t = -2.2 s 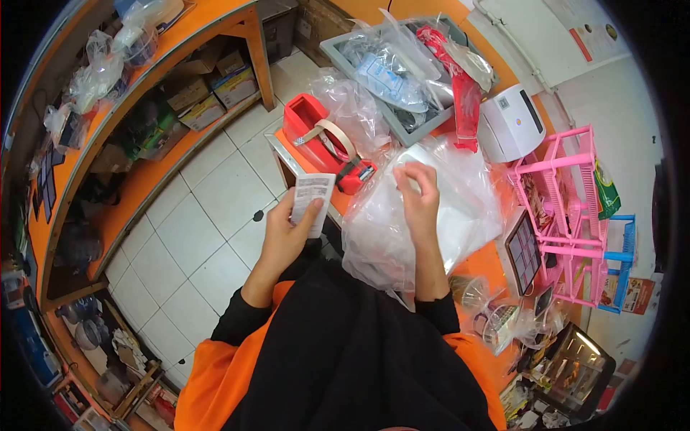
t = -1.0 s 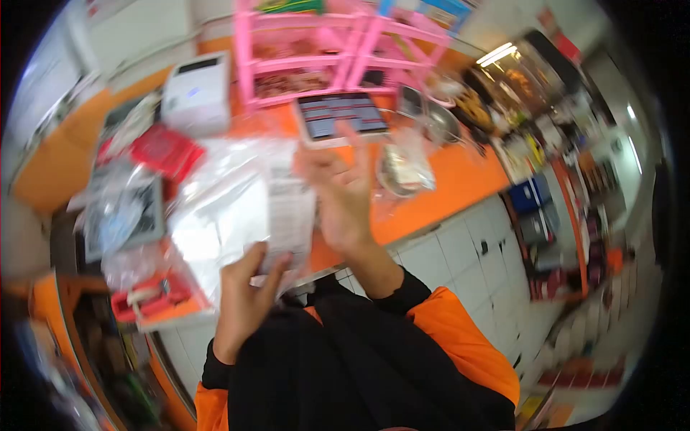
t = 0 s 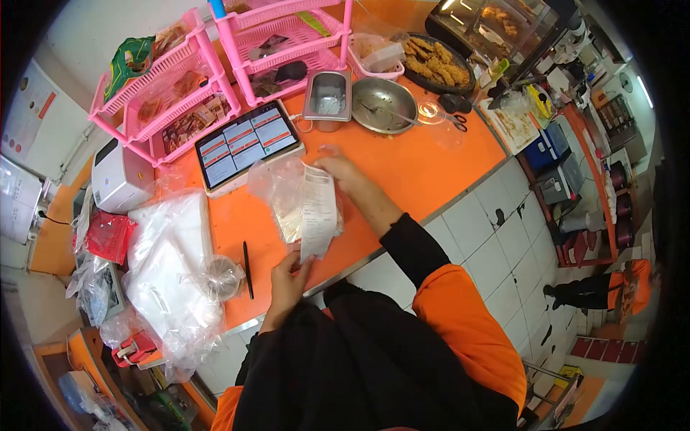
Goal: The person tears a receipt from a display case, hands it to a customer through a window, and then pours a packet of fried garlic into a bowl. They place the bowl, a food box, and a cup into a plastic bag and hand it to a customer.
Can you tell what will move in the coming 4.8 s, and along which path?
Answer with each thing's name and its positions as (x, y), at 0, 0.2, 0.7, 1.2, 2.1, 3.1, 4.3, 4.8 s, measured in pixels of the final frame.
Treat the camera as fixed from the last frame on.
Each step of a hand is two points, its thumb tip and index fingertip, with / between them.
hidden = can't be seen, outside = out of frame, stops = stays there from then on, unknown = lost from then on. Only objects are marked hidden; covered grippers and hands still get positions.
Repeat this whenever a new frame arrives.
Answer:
white paper receipt: (317, 212) (320, 219) (317, 231) (320, 225) (328, 229) (346, 233) (177, 348) (177, 347)
food box in clear plastic bag: (299, 207) (299, 207) (299, 207) (299, 207) (306, 217) (318, 233) (176, 348) (177, 350)
left hand: (312, 259)/(307, 256) (314, 263)/(312, 263) (309, 268)/(308, 267) (307, 272)/(309, 271) (302, 196)/(289, 178) (267, 216)/(284, 196) (127, 346)/(133, 340) (134, 337)/(127, 325)
right hand: (307, 159)/(315, 147) (347, 168)/(355, 159) (318, 183)/(333, 152) (369, 192)/(372, 174) (301, 262)/(296, 259) (324, 217)/(320, 222) (206, 282)/(200, 282) (192, 286)/(189, 280)

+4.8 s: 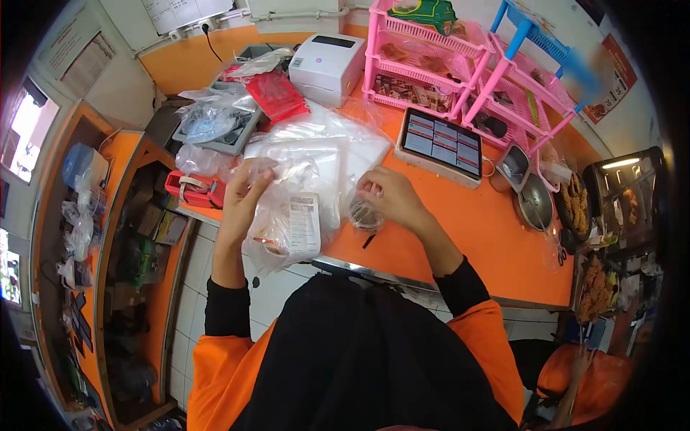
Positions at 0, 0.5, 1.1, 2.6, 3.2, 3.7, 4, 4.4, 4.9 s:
white paper receipt: (304, 224) (304, 230) (310, 226) (503, 218) (500, 175) (502, 179) (487, 178) hidden hidden
food box in clear plastic bag: (284, 226) (285, 224) (287, 209) (474, 203) (469, 185) (471, 192) (459, 191) (462, 198) (478, 200)
lidded cup in clear plastic bag: (365, 212) (369, 214) (397, 212) hidden (523, 217) (518, 224) (504, 223) (506, 233) (518, 238)
thin wrapped straw: hidden hidden hidden hidden hidden hidden (528, 161) (517, 212) hidden
left hand: (271, 178)/(272, 163) (292, 166)/(280, 165) (298, 169)/(299, 163) (516, 181)/(511, 173) (514, 200)/(510, 206) (511, 190)/(508, 197) (493, 198)/(497, 200) (479, 205)/(483, 205) (508, 204)/(508, 201)
right hand: (363, 195)/(363, 188) (380, 196)/(380, 190) (400, 206)/(401, 192) (525, 195)/(523, 185) (542, 174)/(541, 171) (502, 166)/(500, 164) (534, 167)/(533, 165) (518, 219)/(516, 219) (513, 217)/(512, 211)

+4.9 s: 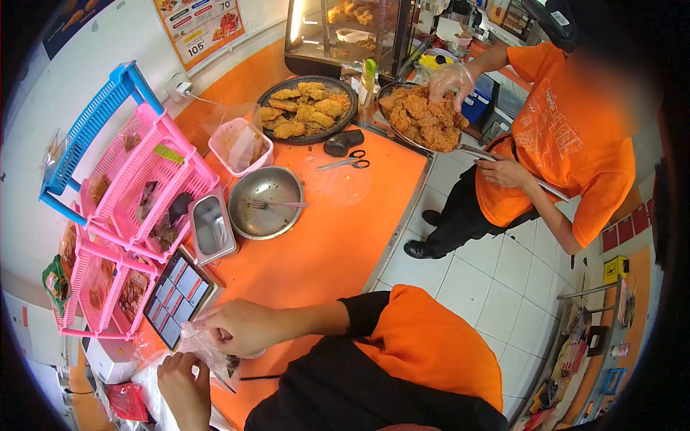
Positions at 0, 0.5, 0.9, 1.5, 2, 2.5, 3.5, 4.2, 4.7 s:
food box in clear plastic bag: (210, 350) (220, 357) (219, 358) (177, 349) (175, 351) (176, 351) (179, 358) outside hidden
lidded cup in clear plastic bag: (249, 348) (248, 343) (247, 339) (229, 345) (225, 347) (226, 347) (223, 347) outside hidden
left hand: (200, 367)/(196, 368) (203, 343)/(197, 342) (215, 341)/(211, 337) (225, 347)/(223, 340) (220, 349)/(218, 343) (223, 350)/(223, 344) (221, 351)/(200, 341) outside unknown
right hand: (225, 343)/(220, 334) (213, 345)/(209, 333) (216, 333)/(213, 326) (231, 338)/(223, 334) (226, 334)/(218, 331) (229, 340)/(222, 335) (185, 285)/(182, 277) (218, 415)/(203, 397) outside

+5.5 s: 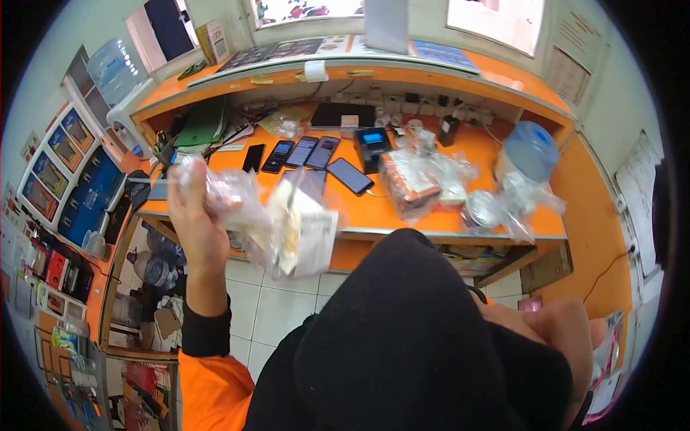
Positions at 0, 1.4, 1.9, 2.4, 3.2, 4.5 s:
white paper receipt: (315, 241) (225, 76) (224, 100) (270, 99) (306, 33) (316, 30)
food box in clear plastic bag: (296, 226) (216, 73) (221, 96) (271, 84) (303, 34) (309, 33)
lidded cup in clear plastic bag: (237, 201) (203, 50) hidden hidden (311, 7) (317, 10)
thin wrapped straw: (151, 181) (171, 41) hidden hidden hidden hidden
left hand: (197, 167)/(196, 159) (188, 33)/(191, 36) (224, 34)/(222, 33) (193, 132)/(192, 132) (193, 215)/(189, 232) (188, 210)/(188, 230)
right hand: (596, 363)/(525, 396) (261, 38)/(252, 60) (236, 67)/(246, 51) (266, 54)/(274, 46) outside outside

